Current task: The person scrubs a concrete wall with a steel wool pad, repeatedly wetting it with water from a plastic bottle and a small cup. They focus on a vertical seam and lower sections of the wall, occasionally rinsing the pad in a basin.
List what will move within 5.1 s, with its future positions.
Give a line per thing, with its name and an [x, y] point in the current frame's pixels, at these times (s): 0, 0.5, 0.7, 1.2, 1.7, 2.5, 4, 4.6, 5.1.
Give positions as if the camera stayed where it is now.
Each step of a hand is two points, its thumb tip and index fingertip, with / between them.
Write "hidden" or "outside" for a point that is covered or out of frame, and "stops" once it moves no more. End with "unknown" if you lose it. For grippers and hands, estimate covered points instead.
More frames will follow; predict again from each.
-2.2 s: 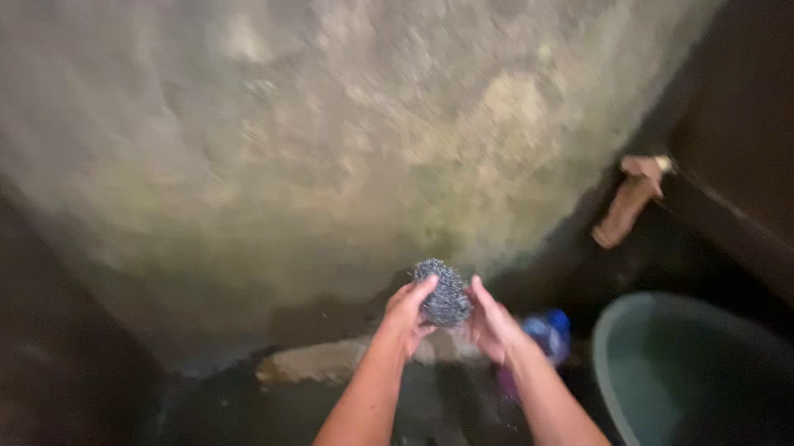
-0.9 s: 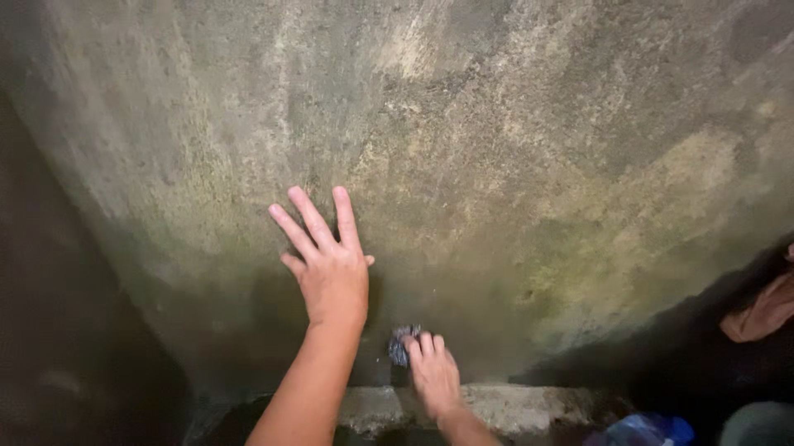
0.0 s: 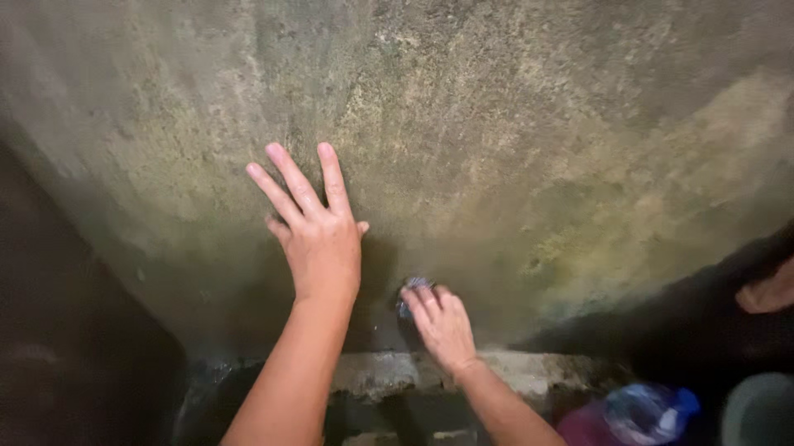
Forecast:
steel wool pad: [414, 299] [452, 242] [431, 303] [444, 270] [513, 180] [475, 222] [483, 268] [560, 183] [508, 262]
left hand: [364, 225]/[321, 141] [366, 227]/[322, 143] [368, 229]/[324, 146] [401, 250]/[392, 180] [406, 257]/[388, 180] [412, 258]/[395, 182] [412, 260]/[393, 184] [470, 205]/[504, 159] [465, 206]/[502, 159]
right hand: [432, 308]/[411, 280] [447, 264]/[453, 231] [441, 322]/[428, 288] [447, 293]/[448, 260] [517, 228]/[525, 194] [495, 251]/[482, 219] [498, 291]/[484, 256] [558, 232]/[566, 192] [526, 292]/[514, 255]

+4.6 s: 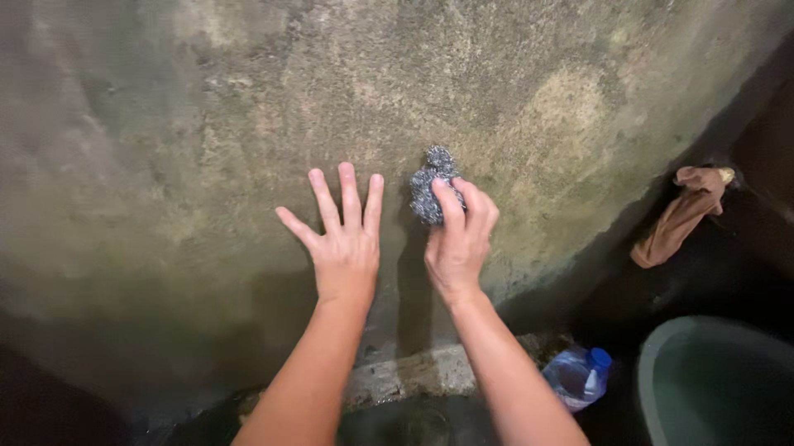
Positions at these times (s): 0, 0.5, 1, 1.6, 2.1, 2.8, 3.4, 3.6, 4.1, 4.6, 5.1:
steel wool pad: [435, 187] [413, 270] [416, 284] [418, 293] [416, 294] [411, 295] [410, 297] [410, 298] [408, 301] [407, 252] [424, 281]
right hand: [447, 233]/[437, 196] [438, 295]/[415, 262] [429, 306]/[419, 269] [425, 318]/[429, 279] [424, 321]/[427, 280] [416, 324]/[423, 281] [412, 325]/[425, 279] [410, 325]/[419, 276] [405, 326]/[411, 280] [406, 279]/[425, 243] [429, 302]/[440, 270]

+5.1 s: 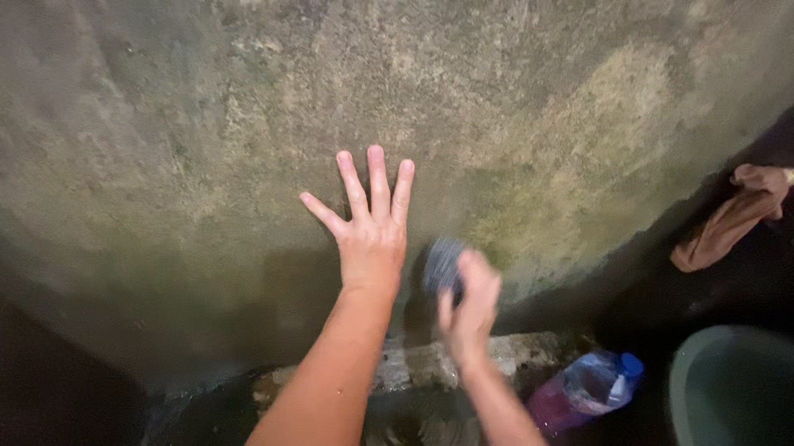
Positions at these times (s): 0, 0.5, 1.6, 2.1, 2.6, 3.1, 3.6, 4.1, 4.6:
steel wool pad: [444, 269] [439, 282] [481, 206] [492, 244] [460, 305] [493, 254] [540, 212] [507, 279] [497, 284]
right hand: [447, 290]/[462, 258] [448, 307]/[446, 275] [483, 239]/[499, 201] [496, 272]/[508, 239] [470, 320]/[469, 287] [498, 276]/[515, 244] [531, 241]/[561, 212] [507, 300]/[520, 269] [502, 301]/[510, 270]

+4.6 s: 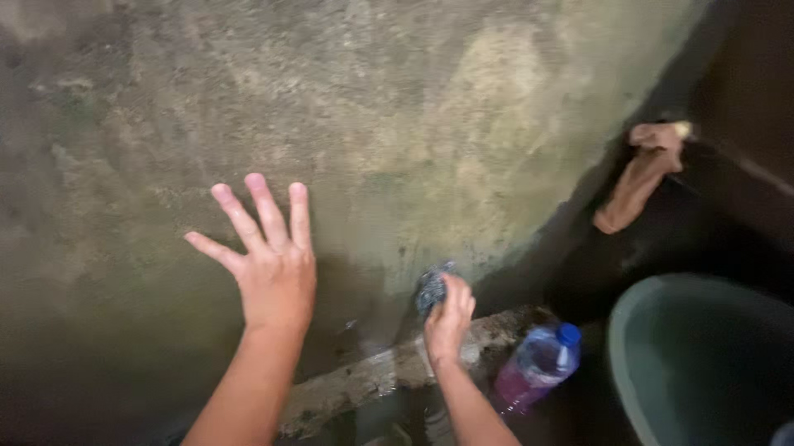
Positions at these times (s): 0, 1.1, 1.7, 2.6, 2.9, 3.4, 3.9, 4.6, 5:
steel wool pad: [433, 289] [469, 253] [490, 221] [477, 301] [560, 193] [494, 276] [414, 248] [339, 309] [319, 247]
left hand: [282, 235]/[294, 186] [422, 216]/[438, 173] [379, 238]/[324, 168] [379, 242]/[336, 171] [379, 245]/[336, 174] [369, 249]/[336, 186] [196, 265]/[15, 247] [194, 279]/[27, 256] [192, 295]/[54, 253]
right hand: [441, 306]/[443, 273] [475, 269]/[488, 237] [490, 245]/[511, 211] [489, 308]/[498, 283] [549, 228]/[578, 200] [495, 294]/[513, 269] [414, 259]/[439, 220] [368, 330]/[340, 296] [335, 274]/[329, 232]

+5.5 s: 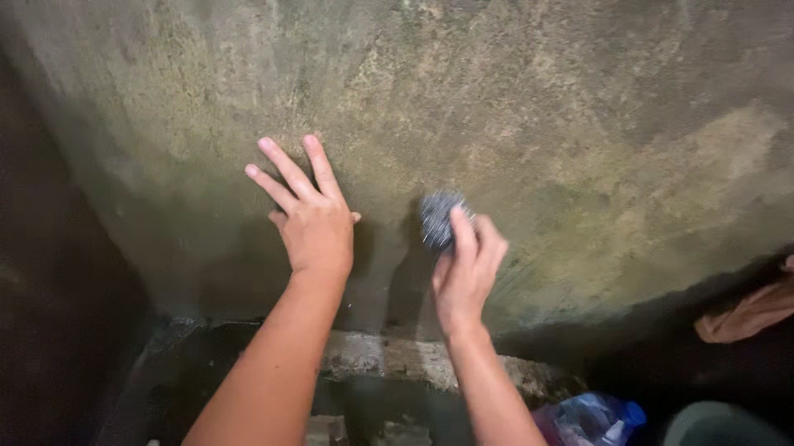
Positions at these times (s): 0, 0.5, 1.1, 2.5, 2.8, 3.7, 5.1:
steel wool pad: [443, 221] [397, 271] [377, 291] [353, 297] [389, 215] [402, 256] [463, 254]
left hand: [357, 219]/[306, 136] [349, 217]/[298, 137] [321, 211]/[232, 145] [319, 212]/[230, 148] [327, 219]/[230, 148] [327, 224]/[229, 151] [334, 222]/[234, 150]
right hand: [456, 258]/[452, 219] [420, 306]/[397, 265] [403, 315]/[375, 281] [380, 316]/[356, 282] [410, 249]/[386, 217] [428, 287]/[404, 253] [480, 286]/[469, 247]

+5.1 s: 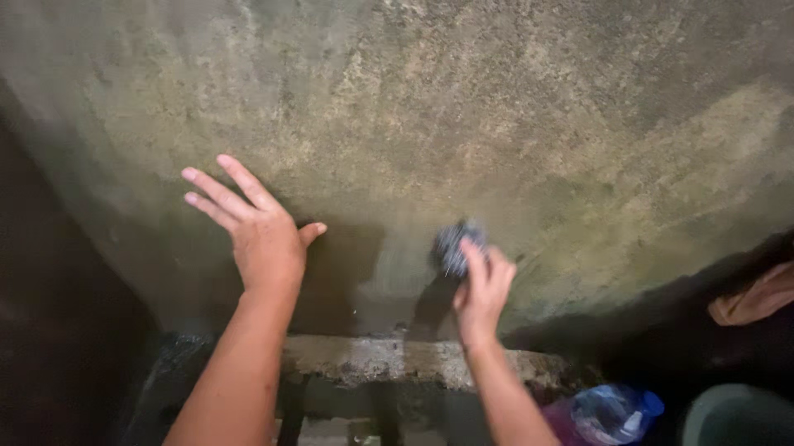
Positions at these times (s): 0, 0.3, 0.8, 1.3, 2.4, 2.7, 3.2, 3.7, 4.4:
steel wool pad: [459, 249] [444, 297] [469, 283] [531, 228] [507, 277] [568, 229] [496, 309] [577, 215] [606, 212]
left hand: [326, 227]/[215, 162] [322, 229]/[212, 162] [322, 230]/[209, 164] [321, 228]/[211, 157] [322, 230]/[210, 160] [322, 232]/[213, 158] [335, 231]/[233, 160] [492, 231]/[534, 173] [504, 243]/[535, 175]
right hand: [478, 279]/[465, 241] [471, 322]/[447, 285] [484, 311]/[472, 275] [534, 269]/[545, 228] [521, 308]/[523, 269] [560, 268]/[585, 226] [501, 341]/[504, 306] [562, 258]/[594, 221] [589, 258]/[625, 224]

